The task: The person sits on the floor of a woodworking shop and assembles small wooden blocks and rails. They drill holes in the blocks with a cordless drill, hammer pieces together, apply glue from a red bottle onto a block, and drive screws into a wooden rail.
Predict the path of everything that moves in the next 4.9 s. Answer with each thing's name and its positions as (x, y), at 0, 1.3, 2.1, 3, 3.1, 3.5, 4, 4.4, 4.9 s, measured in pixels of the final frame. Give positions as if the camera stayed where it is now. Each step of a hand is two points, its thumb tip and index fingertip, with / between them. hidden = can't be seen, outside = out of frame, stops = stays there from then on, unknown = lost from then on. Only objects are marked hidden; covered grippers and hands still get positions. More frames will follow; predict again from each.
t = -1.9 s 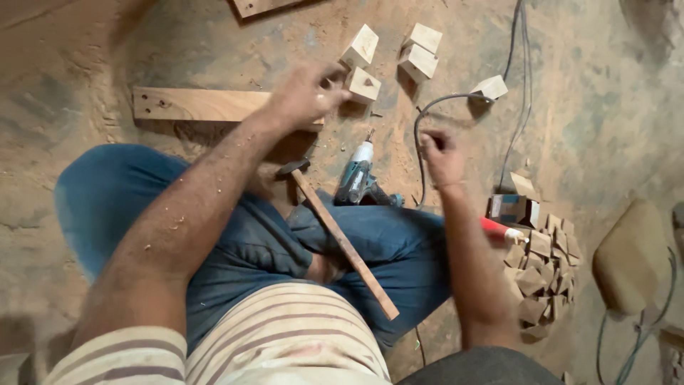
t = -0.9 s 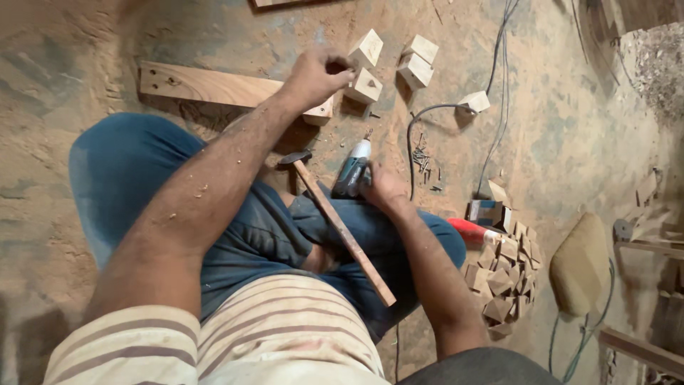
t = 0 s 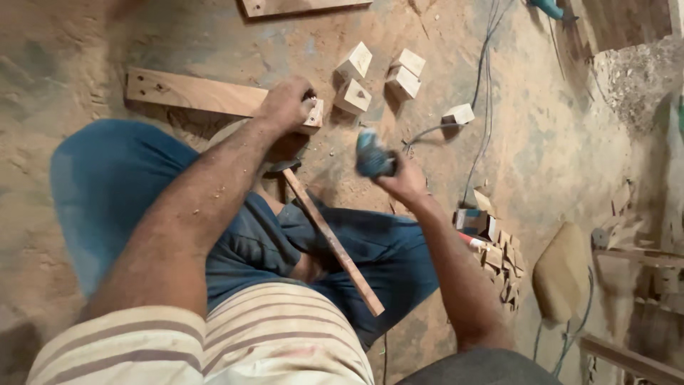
drilled wooden rail with end block: (224, 97) (210, 80) (211, 88) (218, 94) (219, 94) (222, 93) stops
blue Makita drill driver: (374, 159) (343, 68) (332, 68) (369, 92) (371, 90) (367, 99) (364, 107) stops
small dark screw: (310, 97) (305, 89) (303, 100) (318, 119) stops
left hand: (316, 101)/(312, 93) (308, 92)/(312, 86) (303, 117)/(300, 84) (299, 132)/(295, 119) (295, 133)/(294, 119) (297, 130)/(297, 119) (296, 134)/(298, 118) (299, 128)/(298, 121) (304, 132)/(299, 119)
right hand: (374, 179)/(385, 158) (350, 103)/(358, 102) (339, 104)/(352, 105) (370, 126)/(375, 124) (371, 126)/(376, 122) (371, 133)/(377, 128) (368, 139)/(373, 127) (368, 139)/(376, 130) (353, 133)/(362, 120)

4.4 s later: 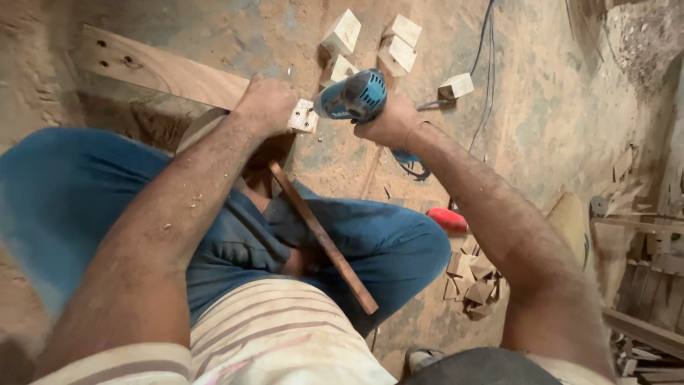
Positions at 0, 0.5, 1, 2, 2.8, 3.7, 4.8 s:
blue Makita drill driver: (354, 97) (353, 98) (354, 97) (364, 92) (360, 100) (358, 112) (350, 106)
left hand: (287, 117)/(286, 110) (293, 122)/(287, 108) (289, 126)/(287, 107) (290, 122)/(288, 105) (289, 126)/(291, 106) (293, 130)/(293, 115) (301, 133)/(285, 112)
right hand: (360, 130)/(370, 119) (343, 127)/(353, 111) (353, 126)/(362, 121) (359, 127)/(371, 127) (364, 132)/(367, 116) (362, 140)/(364, 125) (352, 137)/(359, 125)

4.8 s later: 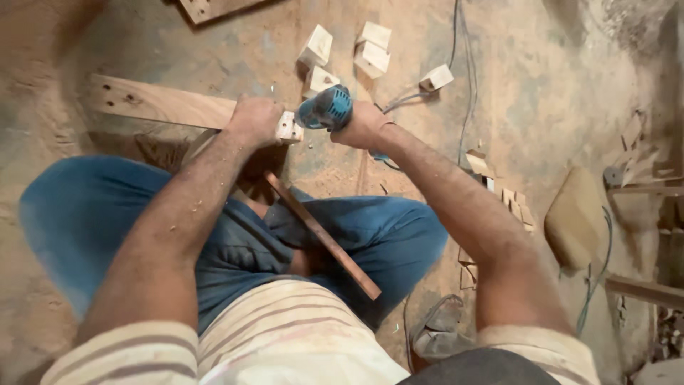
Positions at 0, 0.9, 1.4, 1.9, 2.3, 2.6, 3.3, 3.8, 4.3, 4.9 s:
drilled wooden rail with end block: (195, 109) hidden hidden hidden (310, 159) (304, 170) (296, 161) (291, 153) (275, 137) (241, 104)
blue Makita drill driver: (326, 109) (330, 156) hidden hidden hidden hidden (314, 159) stops
right hand: (334, 138)/(340, 126) (331, 163)/(345, 150) unknown

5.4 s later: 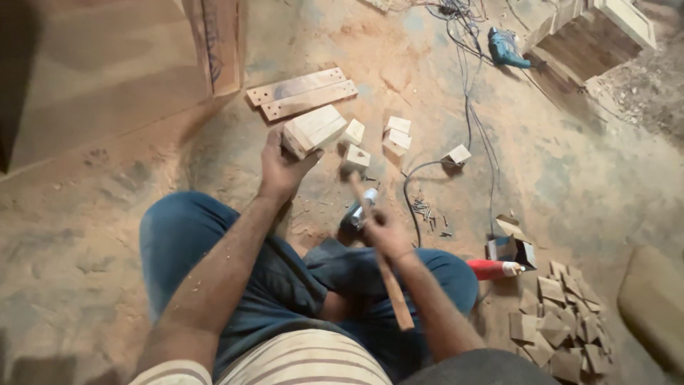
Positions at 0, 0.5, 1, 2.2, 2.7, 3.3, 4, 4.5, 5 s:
drilled wooden rail with end block: (295, 150) (309, 154) (308, 156) (305, 160) (290, 138) (289, 137) (291, 155) (282, 170) (254, 186)
wooden-handled hammer: (378, 241) (398, 192) (445, 184) (399, 237) (340, 263) (335, 266) (342, 276) (342, 274) (346, 267)
left hand: (319, 153)/(297, 124) (331, 162)/(309, 127) (331, 163)/(306, 129) (328, 168)/(302, 137) (302, 107)/(299, 106) (305, 115)/(295, 98) (342, 183)/(346, 150) (335, 196)/(342, 166) (309, 199)/(300, 177)
right hand: (364, 220)/(363, 210) (404, 196)/(407, 208) (435, 182)/(436, 165) (384, 229)/(386, 225) (334, 260)/(338, 250) (326, 258)/(335, 257) (327, 260)/(333, 259) (336, 258)/(342, 252) (442, 214)/(444, 215)

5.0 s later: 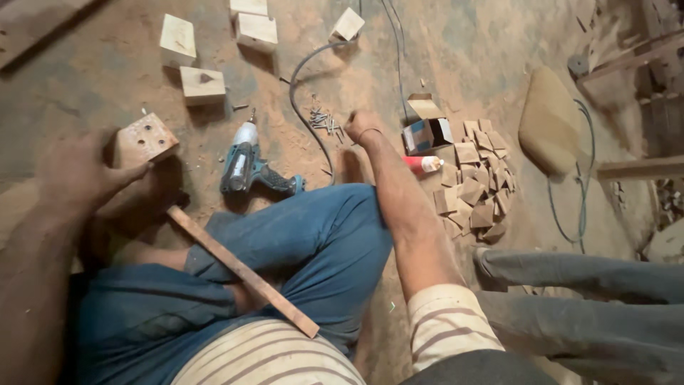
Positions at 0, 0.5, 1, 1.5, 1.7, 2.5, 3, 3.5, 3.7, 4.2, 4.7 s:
drilled wooden rail with end block: (32, 192) (43, 195) (46, 185) (53, 178) (53, 178) (59, 175) (58, 176) (63, 169) stops
blue Makita drill driver: (243, 164) (243, 164) (243, 164) (243, 164) (243, 164) (243, 164) (245, 166) (257, 137) (261, 106) (227, 105) (201, 108)
left hand: (148, 171)/(115, 140) (159, 177)/(138, 145) (163, 174)/(143, 134) (164, 172)/(153, 138) (166, 174)/(154, 141) (163, 167)/(157, 141) (170, 161)/(156, 143) (169, 170)/(159, 139) (178, 166)/(161, 140) (176, 162)/(161, 140) (172, 157)/(161, 140)
right hand: (343, 117)/(345, 116) (325, 124)/(335, 123) (323, 109)/(328, 102) (189, 136)/(186, 127) (184, 140)/(183, 131) (175, 146)/(178, 140) (254, 184)/(252, 154) (266, 157)/(270, 134) (269, 139)/(272, 127) (249, 139)/(249, 128) (227, 137)/(227, 120)

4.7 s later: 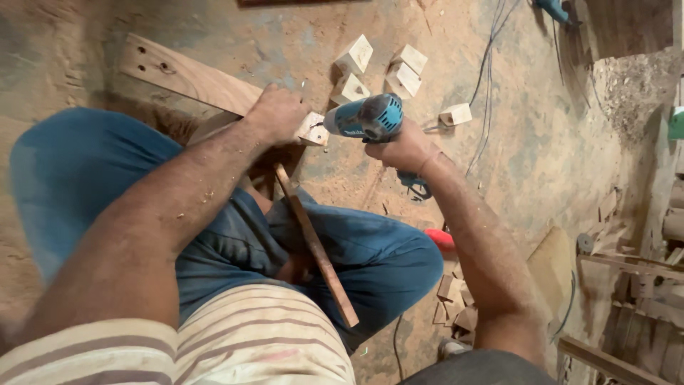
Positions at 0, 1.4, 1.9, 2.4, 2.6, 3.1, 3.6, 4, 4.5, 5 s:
drilled wooden rail with end block: (224, 92) (221, 96) (221, 96) (222, 96) (223, 96) (229, 83) (264, 42) (275, 36) (277, 32) (289, 41)
blue Makita drill driver: (367, 119) (359, 114) (355, 117) (352, 119) (353, 120) (380, 146) (338, 163) (334, 165) stops
left hand: (299, 132)/(300, 115) (301, 143)/(304, 116) (297, 142)/(299, 116) (297, 136)/(299, 117) (305, 135)/(300, 122) (300, 129)/(300, 107) outside outside outside outside
right hand: (369, 149)/(373, 136) (366, 153)/(363, 137) (362, 157)/(360, 137) (360, 157)/(357, 134) (363, 156)/(359, 136) (373, 161)/(384, 152) (336, 173)/(349, 152) (335, 166)/(347, 156) (336, 168)/(346, 162) (342, 163)/(337, 145)

